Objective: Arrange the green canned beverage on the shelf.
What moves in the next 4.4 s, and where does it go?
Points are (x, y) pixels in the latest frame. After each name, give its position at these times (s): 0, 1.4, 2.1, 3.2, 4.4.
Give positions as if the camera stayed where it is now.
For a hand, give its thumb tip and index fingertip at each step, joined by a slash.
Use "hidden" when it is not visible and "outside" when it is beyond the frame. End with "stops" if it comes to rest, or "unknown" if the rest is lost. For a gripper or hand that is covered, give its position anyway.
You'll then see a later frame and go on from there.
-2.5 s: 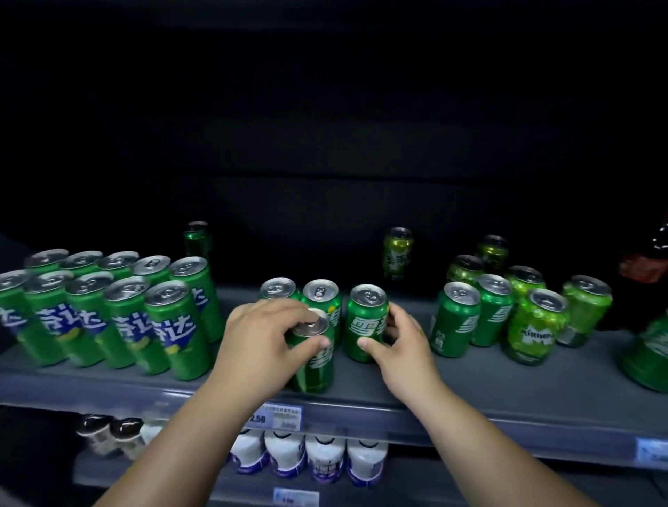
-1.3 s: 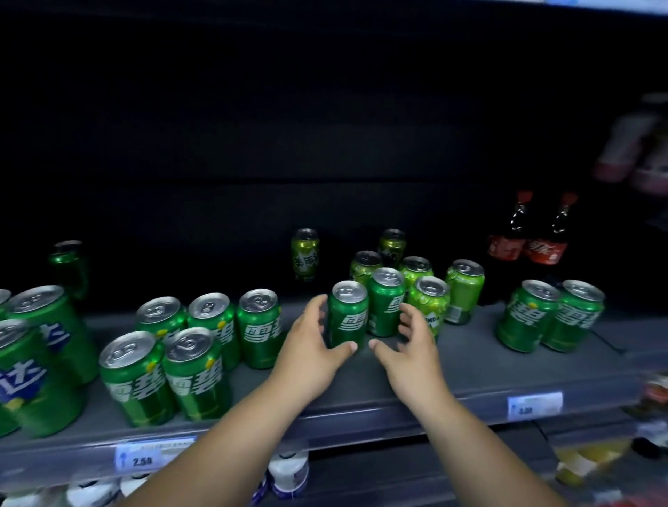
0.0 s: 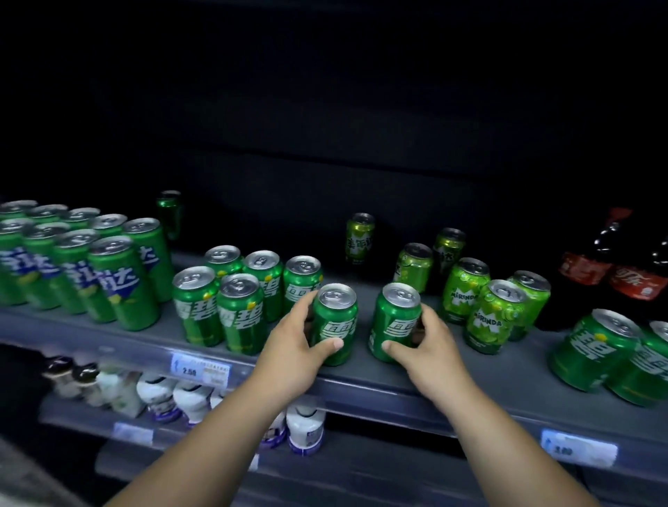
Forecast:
green Sprite can: (334, 323) (286, 320) (279, 321) (287, 315) (287, 315)
green Sprite can: (395, 322) (361, 318) (355, 315) (343, 284) (343, 284)
left hand: (341, 342)/(331, 291) (236, 329)/(246, 284) (293, 317)/(302, 277) (294, 314)/(300, 272) (606, 373)/(582, 306)
right hand: (381, 346)/(400, 305) (279, 343)/(301, 304) (342, 328)/(376, 292) (337, 311)/(372, 282) (629, 370)/outside

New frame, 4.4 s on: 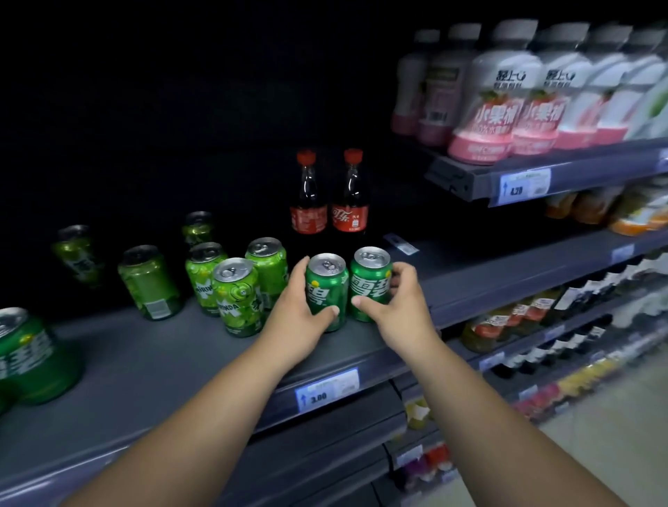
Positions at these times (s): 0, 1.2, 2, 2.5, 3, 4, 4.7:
green Sprite can: (327, 291) (61, 400) outside outside outside hidden outside
green Sprite can: (371, 282) (139, 372) (77, 384) (47, 399) (77, 358) (84, 348) (84, 348)
left hand: (336, 311)/(309, 257) (88, 430)/(41, 367) outside outside outside outside (254, 317)/(210, 273)
right hand: (352, 299)/(385, 270) (133, 401)/(161, 327) (70, 409)/(113, 334) (49, 428)/(76, 348) (74, 384)/(101, 321) (137, 352)/(170, 309) (272, 294)/(289, 260)

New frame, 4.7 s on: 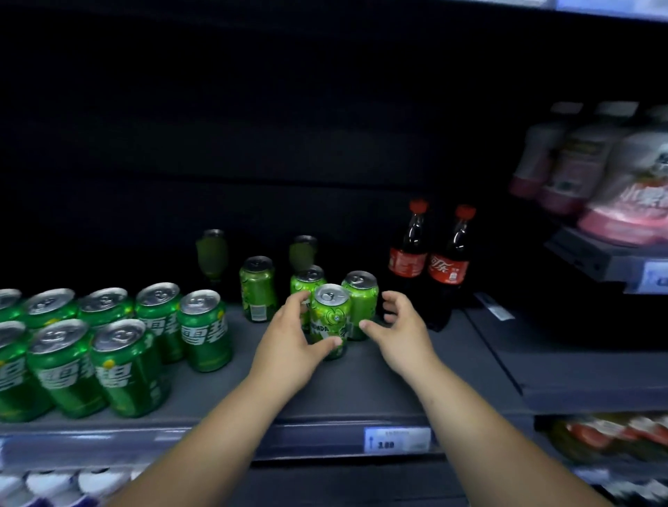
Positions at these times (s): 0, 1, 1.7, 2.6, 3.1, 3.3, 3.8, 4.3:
lime-green Mirinda can: (330, 320) (304, 353) (293, 359) (290, 364) (290, 365) (290, 364) (288, 365) (288, 373)
lime-green Mirinda can: (359, 303) (353, 347) (338, 368) (339, 370) (343, 369) (340, 366) (338, 368) (339, 371)
left hand: (342, 343)/(312, 293) (297, 375)/(296, 323) (299, 397)/(279, 336) (287, 406)/(282, 352) (288, 405)/(282, 351) (288, 404)/(281, 351) (286, 408)/(284, 356) (299, 329)/(276, 272)
right hand: (359, 325)/(380, 296) (335, 367)/(366, 340) (320, 404)/(348, 348) (337, 413)/(344, 347) (316, 411)/(358, 344) (322, 411)/(351, 349) (318, 413)/(343, 350) (330, 305)/(341, 270)

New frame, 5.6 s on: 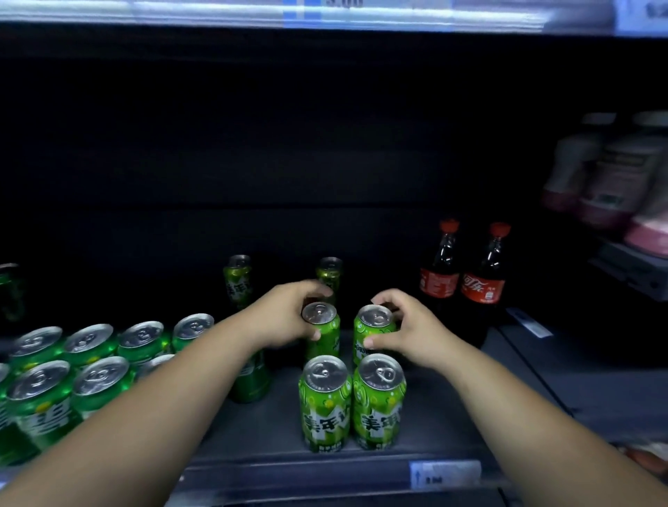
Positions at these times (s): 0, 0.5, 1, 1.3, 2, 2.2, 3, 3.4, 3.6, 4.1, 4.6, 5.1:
lime-green Mirinda can: (322, 330) (327, 329) (323, 329) (327, 331) (330, 333) (329, 336) (328, 345) stops
lime-green Mirinda can: (238, 279) (238, 279) (238, 279) (238, 279) (238, 279) (238, 279) (238, 279) (239, 282) (240, 283) (241, 286) (244, 289) (273, 306)
lime-green Mirinda can: (329, 274) (329, 274) (329, 274) (329, 274) (329, 274) (329, 274) (329, 274) (329, 274) (329, 274) (324, 282) (328, 284) (310, 300)
left hand: (320, 339)/(329, 293) (327, 333)/(330, 292) (319, 332)/(333, 291) (333, 335)/(332, 288) (331, 326)/(342, 302) (326, 337)/(341, 311) (320, 340)/(342, 321) (279, 287)/(285, 256) (265, 281)/(272, 255) (259, 278)/(266, 252) (251, 283)/(259, 254) (274, 295)/(291, 268)
right hand: (361, 345)/(371, 305) (372, 323)/(373, 299) (364, 320)/(370, 303) (367, 319)/(372, 297) (367, 324)/(363, 306) (367, 334)/(364, 312) (371, 334)/(365, 318) (335, 295)/(334, 267) (322, 293)/(320, 264) (315, 282)/(311, 253) (326, 279)/(322, 250) (310, 293)/(294, 266)

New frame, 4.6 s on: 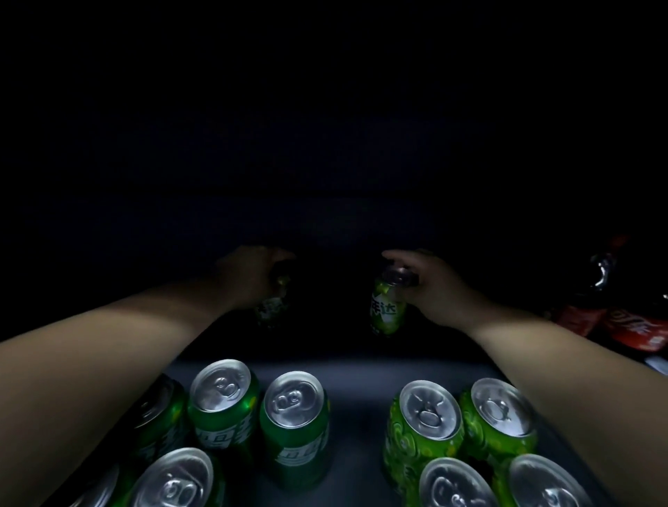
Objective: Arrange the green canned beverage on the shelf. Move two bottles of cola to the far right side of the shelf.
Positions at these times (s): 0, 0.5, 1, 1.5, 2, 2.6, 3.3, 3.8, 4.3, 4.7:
lime-green Mirinda can: (273, 300) (320, 332) (327, 328) (437, 311) outside (566, 442) (589, 427) (592, 421) stops
lime-green Mirinda can: (388, 301) (374, 329) (380, 333) (524, 324) outside outside outside outside outside outside
left hand: (285, 295)/(293, 256) (325, 322)/(347, 283) (334, 335)/(352, 286) (464, 322)/(482, 238) outside (595, 461)/(591, 377) (631, 444)/(586, 373) outside/(614, 378) (657, 348)/(594, 270) (626, 325)/(608, 267)
right hand: (389, 296)/(382, 255) (376, 321)/(353, 281) (379, 337)/(358, 286) (504, 313)/(489, 261) outside outside outside/(651, 456) outside/(661, 419) outside (641, 328)/(667, 269)

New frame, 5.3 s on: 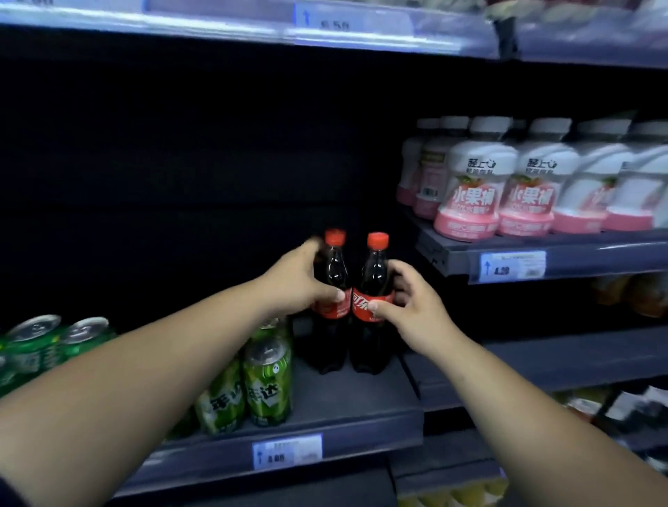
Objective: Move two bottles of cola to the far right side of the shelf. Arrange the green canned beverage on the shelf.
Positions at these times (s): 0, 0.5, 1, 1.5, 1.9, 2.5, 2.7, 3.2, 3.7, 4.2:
lime-green Mirinda can: (183, 422) (183, 422) (183, 422) (183, 422) (183, 422) (183, 422) (183, 422) (158, 414) (168, 406) (167, 405)
lime-green Mirinda can: (268, 381) (268, 381) (268, 381) (268, 381) (268, 381) (268, 381) (268, 381) (259, 391) (270, 382) (267, 383)
cola bottle with red cap: (331, 301) (375, 342) (368, 338) stops
cola bottle with red cap: (372, 304) (423, 341) (424, 341) (419, 339) (413, 337) (416, 332) stops
left hand: (344, 297)/(338, 259) (391, 338)/(382, 284) (393, 356)/(368, 305) (394, 367)/(371, 322) (391, 373)/(365, 322) (364, 382)/(331, 310) (315, 400)/(286, 334) (207, 397)/(194, 326) (229, 410)/(234, 319) (230, 408)/(234, 318)
right hand: (372, 309)/(377, 269) (421, 343)/(426, 291) (416, 353)/(425, 293) (411, 354)/(421, 294) (404, 359)/(420, 301) (435, 337)/(478, 275) (359, 372)/(385, 306) (221, 394)/(249, 324) (236, 384)/(270, 315) (232, 385)/(266, 310)

